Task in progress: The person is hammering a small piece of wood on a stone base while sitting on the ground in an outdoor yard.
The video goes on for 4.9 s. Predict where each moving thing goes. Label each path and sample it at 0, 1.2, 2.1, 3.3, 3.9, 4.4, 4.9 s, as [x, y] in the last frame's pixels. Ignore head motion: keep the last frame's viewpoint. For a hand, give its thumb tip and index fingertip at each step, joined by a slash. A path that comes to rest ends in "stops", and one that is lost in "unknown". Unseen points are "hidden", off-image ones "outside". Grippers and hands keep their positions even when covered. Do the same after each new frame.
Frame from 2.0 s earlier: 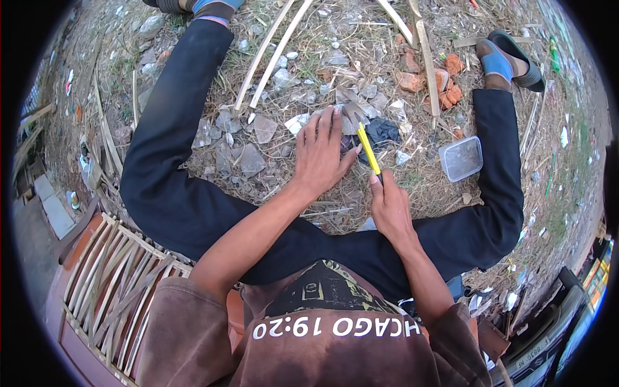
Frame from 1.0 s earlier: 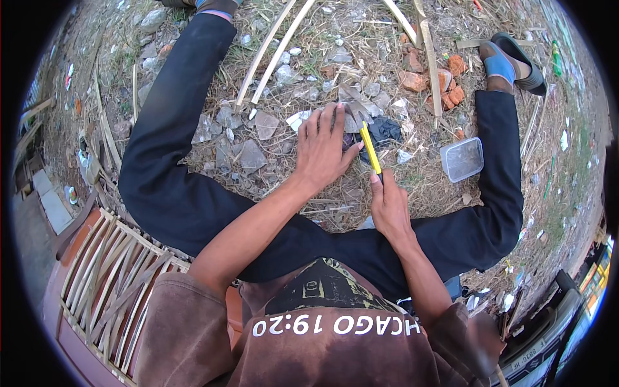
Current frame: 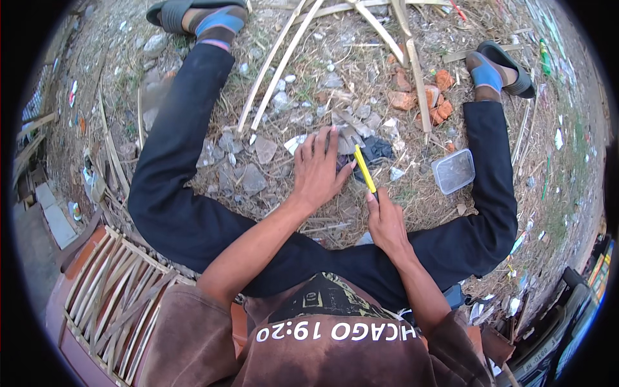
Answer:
yellow-handled claw hammer: [366, 172] [378, 148] [392, 143] [404, 152] stops
thin bamboo strip: [269, 58] [269, 58] [269, 58] [278, 41] [367, 73] [361, 75] [360, 75]
thin bamboo strip: [285, 58] [285, 58] [294, 37] [323, 45] [408, 89] [400, 94] [401, 94]
left hand: [351, 166]/[332, 130] [326, 139]/[325, 132] [283, 44]/[286, 40] [308, 139]/[320, 133] [341, 192]/[354, 192] [338, 188]/[350, 187] [338, 185]/[346, 187]
right hand: [368, 195]/[375, 199] [372, 168]/[365, 179] [391, 178]/[402, 166] [360, 139]/[370, 124] [508, 50]/[482, 26] [510, 54]/[500, 34] [505, 58]/[510, 41]

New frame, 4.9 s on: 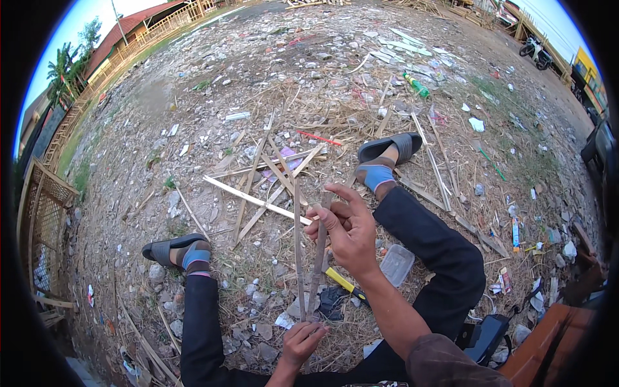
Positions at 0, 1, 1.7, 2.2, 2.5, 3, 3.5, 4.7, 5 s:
thin bamboo strip: [299, 252] [301, 253] [278, 263] [268, 257] [247, 256] [234, 264] [255, 271] [271, 316] [282, 304]
thin bamboo strip: [319, 254] [319, 265] [312, 271] [314, 269] [308, 270] [315, 264] [331, 259] [330, 293] [336, 288]
left hand: [320, 330]/[324, 329] [293, 340]/[298, 337] [273, 338]/[274, 337] [254, 332]/[256, 333] [248, 328]/[250, 329] [263, 330]/[265, 330] [296, 326]/[298, 321] [281, 329]/[281, 322] [301, 304]/[300, 298]
right hand: [320, 210]/[324, 186] [325, 187]/[321, 190] [311, 210]/[319, 210] [295, 203]/[307, 206] [282, 199]/[293, 202] [261, 192]/[275, 188] [260, 210]/[265, 211] [292, 271]/[296, 271] [305, 273]/[307, 272]

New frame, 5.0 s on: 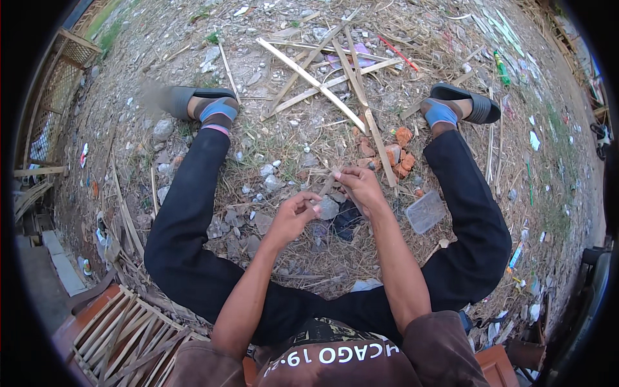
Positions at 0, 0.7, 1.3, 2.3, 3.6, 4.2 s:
thin bamboo strip: [315, 201] [311, 189] [299, 228] [301, 225] [303, 216] [288, 239]
thin bamboo strip: [358, 206] [361, 185] [335, 219] [367, 250] stops
left hand: [315, 208]/[317, 200] [312, 191]/[312, 178] [301, 230]/[302, 220] [307, 211]/[305, 202] [307, 197]/[306, 192] [315, 219]/[315, 213]
right hand: [334, 175]/[335, 176] [341, 164]/[340, 168] [319, 209]/[326, 206] [332, 220]/[335, 210] [327, 217]/[327, 208] [327, 213]/[328, 206]

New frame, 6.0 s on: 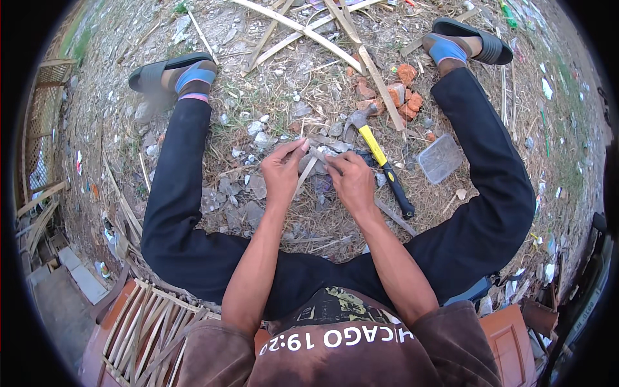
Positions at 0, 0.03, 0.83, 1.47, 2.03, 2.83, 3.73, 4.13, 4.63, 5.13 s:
yellow-handled claw hammer: [381, 161] [381, 161] [381, 161] [379, 158] [392, 143] [461, 129] [366, 174] [364, 176] [365, 174] [369, 173]
thin bamboo strip: [296, 188] [296, 188] [305, 174] hidden hidden hidden [307, 164] stops
thin bamboo strip: [376, 201] [376, 202] [377, 202] [363, 191] stops
left hand: [304, 147]/[303, 141] [304, 146]/[303, 139] [314, 151]/[314, 144] [315, 154]/[308, 138] [319, 156]/[310, 140] [317, 157]/[306, 140] [322, 160]/[311, 139] [322, 168]/[315, 148] stops
right hand: [328, 167]/[328, 159] [328, 167]/[328, 159] [329, 167]/[327, 159] [377, 170]/[387, 157] [393, 166]/[397, 155] [440, 150]/[436, 144] [372, 189]/[375, 178] stops

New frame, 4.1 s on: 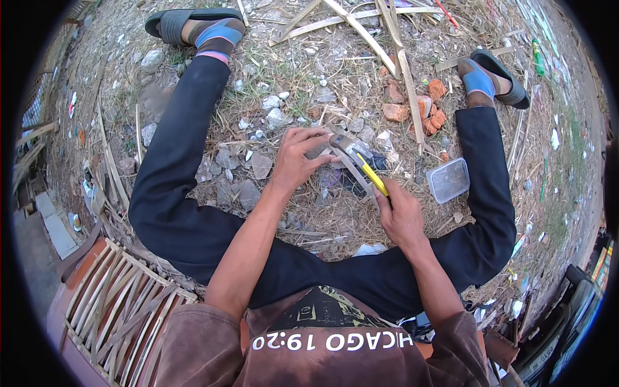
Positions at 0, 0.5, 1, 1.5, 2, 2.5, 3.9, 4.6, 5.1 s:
yellow-handled claw hammer: [374, 179] [376, 177] [382, 177] [383, 176] [372, 178] [389, 182] [377, 188] [352, 185] [375, 181]
thin bamboo strip: [313, 154] [316, 156] [318, 157] [319, 157] [320, 157] [321, 153] [309, 166] stops
left hand: [330, 160]/[328, 138] [330, 162]/[330, 139] [330, 162]/[331, 138] [329, 162]/[330, 137] [332, 161]/[331, 137] [332, 161]/[331, 137] [314, 159]/[306, 153] [310, 158]/[301, 160] [312, 157]/[304, 158]
right hand: [375, 192]/[381, 183] [376, 190]/[381, 180] [381, 191]/[385, 181] [378, 193]/[383, 184] [371, 195]/[376, 193] [376, 197]/[381, 196] [360, 201]/[363, 203] [343, 200]/[348, 203] [372, 202]/[375, 193]

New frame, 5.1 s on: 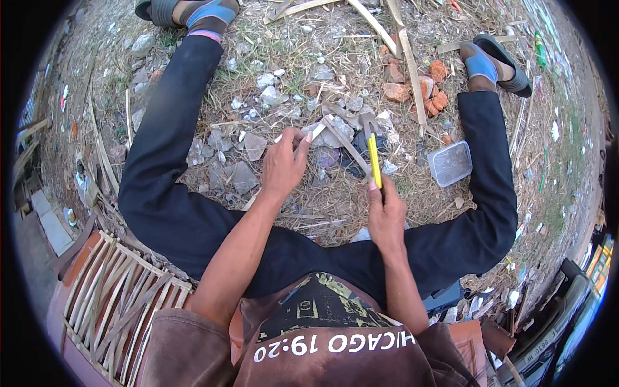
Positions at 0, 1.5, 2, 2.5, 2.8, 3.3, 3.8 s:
yellow-handled claw hammer: [374, 163] [362, 124] [358, 126] [361, 120] [358, 109] [350, 111] [348, 111]
thin bamboo strip: [366, 169] [358, 144] [355, 142] [358, 136] [352, 125] [377, 174] [377, 176]
left hand: [308, 137]/[300, 139] [320, 138]/[312, 132] [319, 140]/[312, 135] [320, 136]/[313, 132] [320, 133]/[315, 128] stops
right hand: [372, 184]/[375, 175] [351, 149]/[365, 148] [348, 149]/[365, 151] [350, 142]/[363, 142] [348, 131]/[359, 132] [343, 131]/[356, 129] [338, 130]/[349, 130]

